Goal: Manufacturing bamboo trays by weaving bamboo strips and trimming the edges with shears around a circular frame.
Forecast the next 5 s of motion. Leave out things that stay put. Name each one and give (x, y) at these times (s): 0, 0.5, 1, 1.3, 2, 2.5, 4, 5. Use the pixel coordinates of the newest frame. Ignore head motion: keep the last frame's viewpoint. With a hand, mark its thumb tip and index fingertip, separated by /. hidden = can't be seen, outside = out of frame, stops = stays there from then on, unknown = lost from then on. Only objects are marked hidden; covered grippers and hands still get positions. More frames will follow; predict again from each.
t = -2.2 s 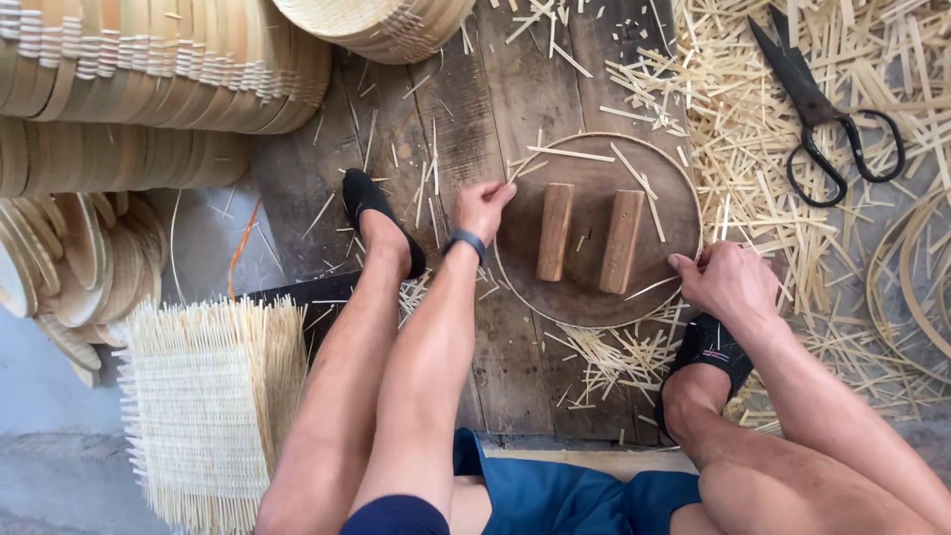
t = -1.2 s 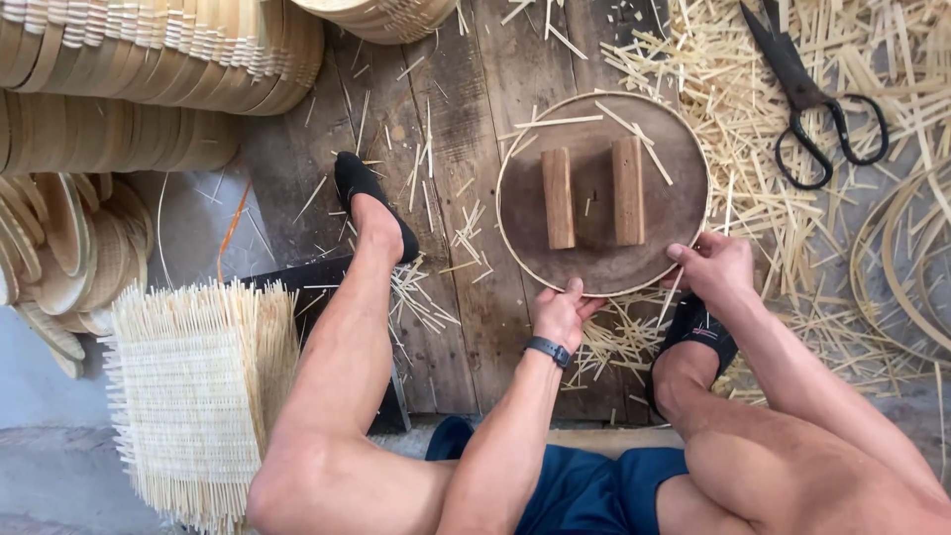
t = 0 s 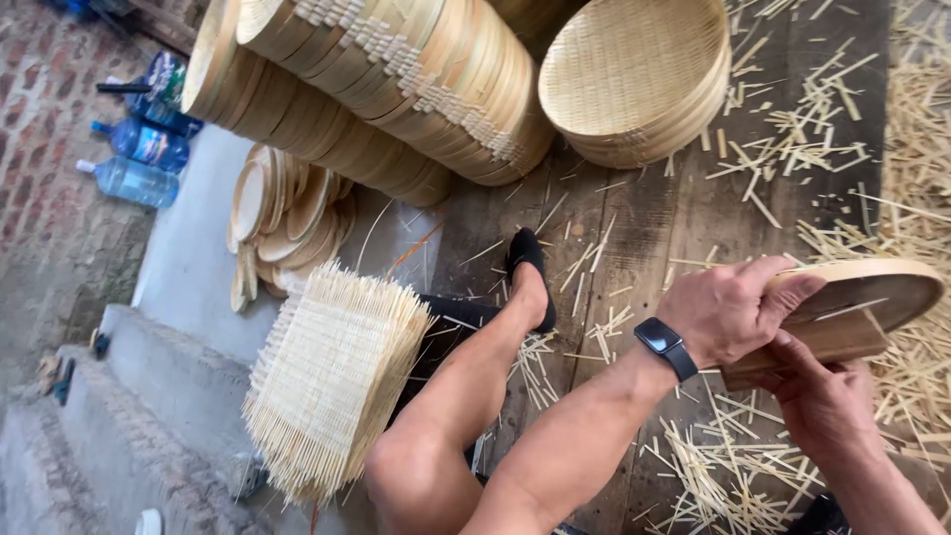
round wooden mold with two handles: (840, 315) (782, 358) (817, 393) (832, 407) (810, 404) (792, 401) (776, 345) (753, 325)
round woven bamboo tray: (854, 282) (787, 299) (668, 195) (740, 294) (785, 331) (842, 275) (631, 84) (631, 84)
woven bamboo mat: (324, 372) (324, 372) (324, 372) (324, 372) (324, 372) (324, 372) (323, 354) (313, 338)
left hand: (813, 297)/(791, 270) (777, 280)/(781, 262) (570, 177)/(582, 177) (615, 236)/(617, 261) (886, 448)/(875, 395) (721, 343)/(736, 334) (397, 374)/(355, 326) (382, 380)/(349, 351)
right hand: (786, 336)/(783, 318) (818, 349)/(796, 335) unknown

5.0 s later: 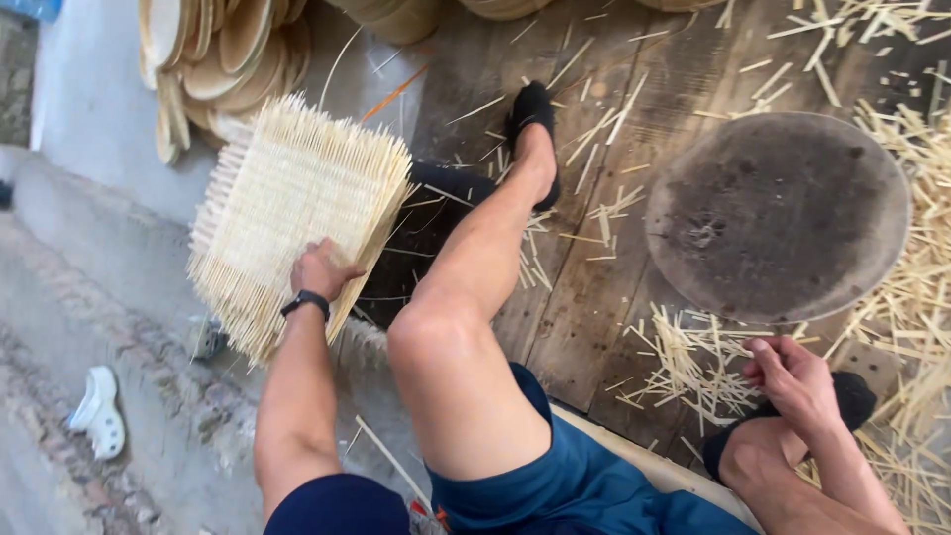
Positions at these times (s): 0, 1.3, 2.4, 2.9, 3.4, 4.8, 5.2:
woven bamboo mat: (285, 220) (817, 228) (819, 208) (809, 204) (800, 237) stops
thin bamboo hoop: hidden hidden hidden outside outside (910, 259) (812, 215)
left hand: (366, 271)/(326, 239) (678, 234)/(650, 192) (701, 321)/(780, 248) (703, 324)/(775, 256) (834, 260)/(824, 179) (740, 136)/(730, 173) (659, 160)/(655, 170)
right hand: (758, 343)/(746, 347) (893, 285)/(901, 280) (898, 269)/(931, 270) outside outside outside outside

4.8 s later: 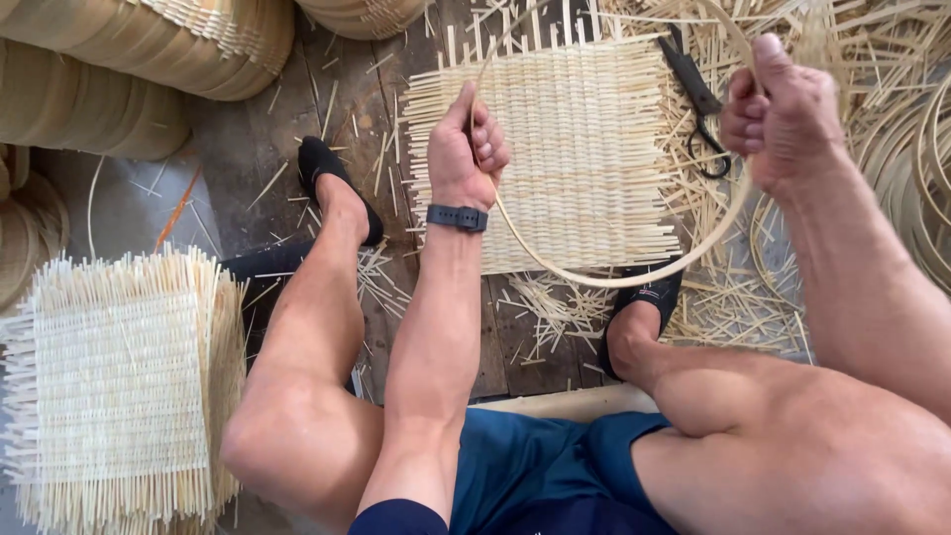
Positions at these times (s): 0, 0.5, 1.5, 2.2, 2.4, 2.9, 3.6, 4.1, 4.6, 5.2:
woven bamboo mat: (550, 156) (550, 156) (550, 156) (550, 156) (550, 156) (566, 118) (551, 140) (548, 156) (540, 151) (537, 156)
thin bamboo hoop: (617, 126) (553, 123) (548, 159) (558, 166) (554, 157) (567, 141) (551, 149) (548, 160) (540, 151) (537, 156)
left hand: (462, 83)/(473, 117) (424, 131)/(428, 140) (455, 181)/(446, 177) (459, 187)/(451, 184) (490, 102)/(465, 87) (533, 38)/(538, 39) (536, 41)/(515, 81) (496, 74)/(486, 105) (390, 98)/(400, 93) (441, 136)/(443, 145)
right hand: (775, 32)/(756, 87) (672, 111)/(681, 77) (638, 140)/(650, 135) (647, 155)/(658, 147) (564, 195)/(586, 136) (526, 234)/(518, 195) (590, 37)/(600, 48) (601, 52)/(604, 103) (682, 47)/(700, 50) (622, 153)/(640, 146)

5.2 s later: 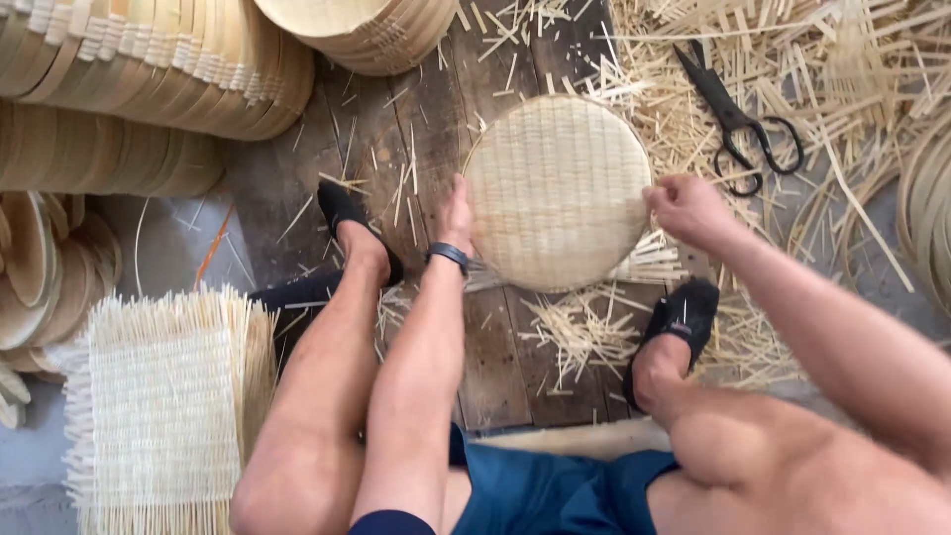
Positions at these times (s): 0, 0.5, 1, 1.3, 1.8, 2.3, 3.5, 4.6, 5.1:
round wooden mold with two handles: hidden (575, 181) (581, 177) (583, 184) (589, 179) (559, 188) (555, 197) (576, 187) (580, 191)
woven bamboo mat: (557, 193) (575, 179) (581, 179) (582, 187) (587, 183) (558, 191) (555, 199) (575, 189) (579, 193)
large black shears: (733, 119) (733, 119) (733, 119) (733, 119) (733, 119) (736, 108) (613, 135) (676, 141) (690, 140)
left hand: (460, 176)/(464, 183) (437, 175)/(469, 180) (597, 237)/(608, 124) (605, 239)/(604, 129) (607, 237)/(608, 126) (617, 233)/(550, 153) (615, 224)/(568, 150) (625, 214)/(574, 153) (603, 238)/(593, 158)
right hand: (643, 193)/(663, 183) (711, 148)/(678, 167) (656, 131)/(658, 93) (799, 151)/(791, 150) (765, 150)/(772, 139) (755, 184)/(780, 157) (619, 182)/(636, 202) (697, 186)/(733, 154) (704, 172)/(738, 161)

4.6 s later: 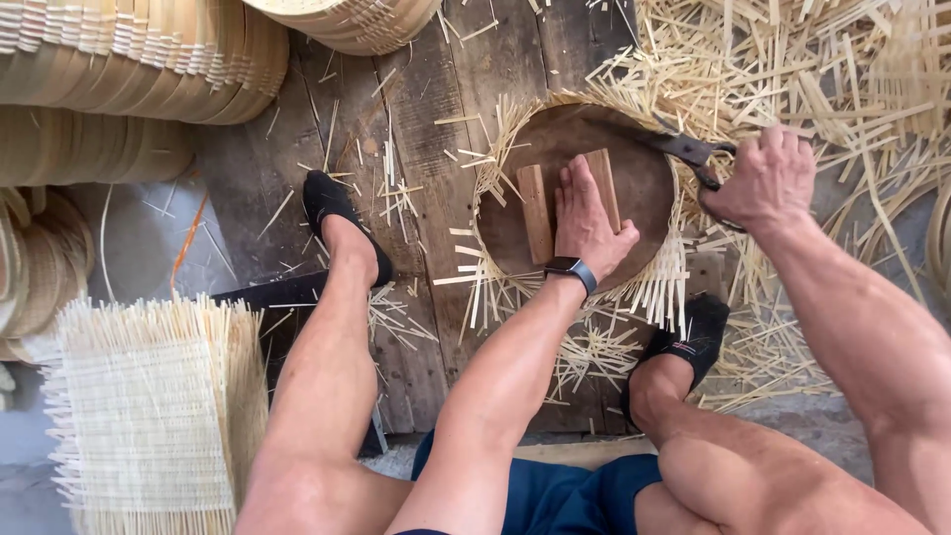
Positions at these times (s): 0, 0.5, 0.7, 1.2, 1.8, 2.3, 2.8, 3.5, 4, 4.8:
round wooden mold with two handles: (575, 196) (579, 201) (574, 205) (575, 206) (579, 206) (575, 206) (568, 201) (562, 208) stops
woven bamboo mat: (575, 196) (579, 201) (574, 205) (575, 206) (579, 206) (575, 206) (568, 201) (562, 208) stops
thin bamboo hoop: hidden hidden (574, 205) (575, 206) (579, 206) (575, 206) (568, 201) (562, 208) stops
large black shears: (692, 152) (708, 152) (785, 155) (739, 166) (703, 139) (694, 136) (677, 132) (697, 140) (692, 140) (652, 126)
left hand: (628, 228)/(576, 158) (602, 253)/(597, 166) (589, 252)/(600, 173) (573, 260)/(610, 204) (565, 264)/(607, 230) (551, 270)/(590, 242) (628, 193)/(536, 155) (607, 243)/(560, 156) (579, 265)/(580, 168) (566, 248)/(595, 190)
right hand: (712, 195)/(757, 161) (721, 180)/(761, 169) (784, 187)/(831, 188) (763, 185)/(790, 184) (720, 181)/(769, 140) (705, 165)/(758, 142) (687, 163)/(747, 125) (724, 157)/(747, 151) (707, 158)/(737, 163) (683, 160)/(723, 115)

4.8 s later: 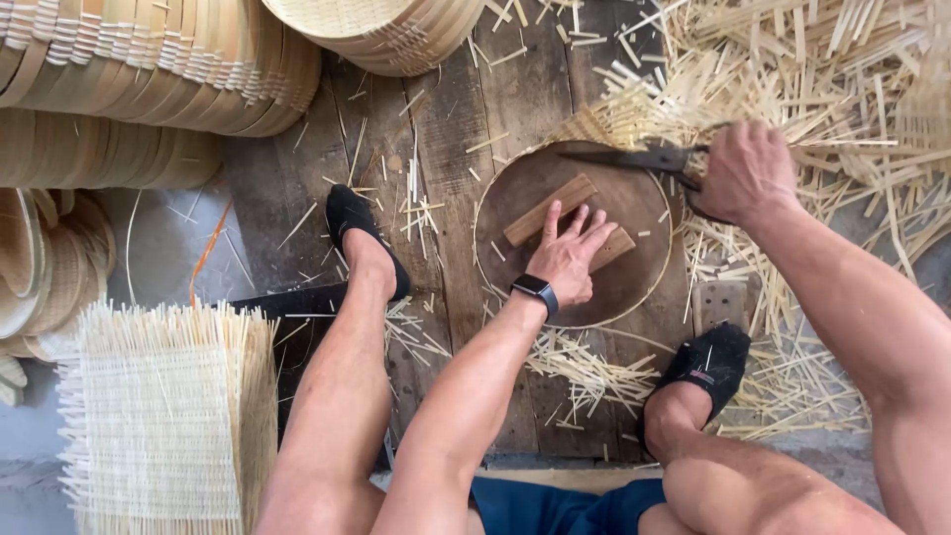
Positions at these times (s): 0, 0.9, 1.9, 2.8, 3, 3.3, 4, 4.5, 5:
large black shears: (669, 159) (711, 178) (759, 116) (821, 83) (834, 118) stops
left hand: (581, 274)/(612, 219) (558, 301)/(598, 281) (568, 313)/(580, 295) (634, 158)/(616, 159) (621, 150)/(609, 151) (637, 165)/(612, 152) (502, 194)/(492, 188) (499, 199)/(489, 199) (509, 270)/(509, 275)
right hand: (699, 193)/(739, 151) (728, 205)/(756, 173) (775, 146)/(807, 154) (790, 94)/(783, 73) (728, 158)/(733, 162) (666, 225)/(670, 214) (651, 278)/(660, 291) (679, 269)/(681, 280) (664, 283)/(662, 296)

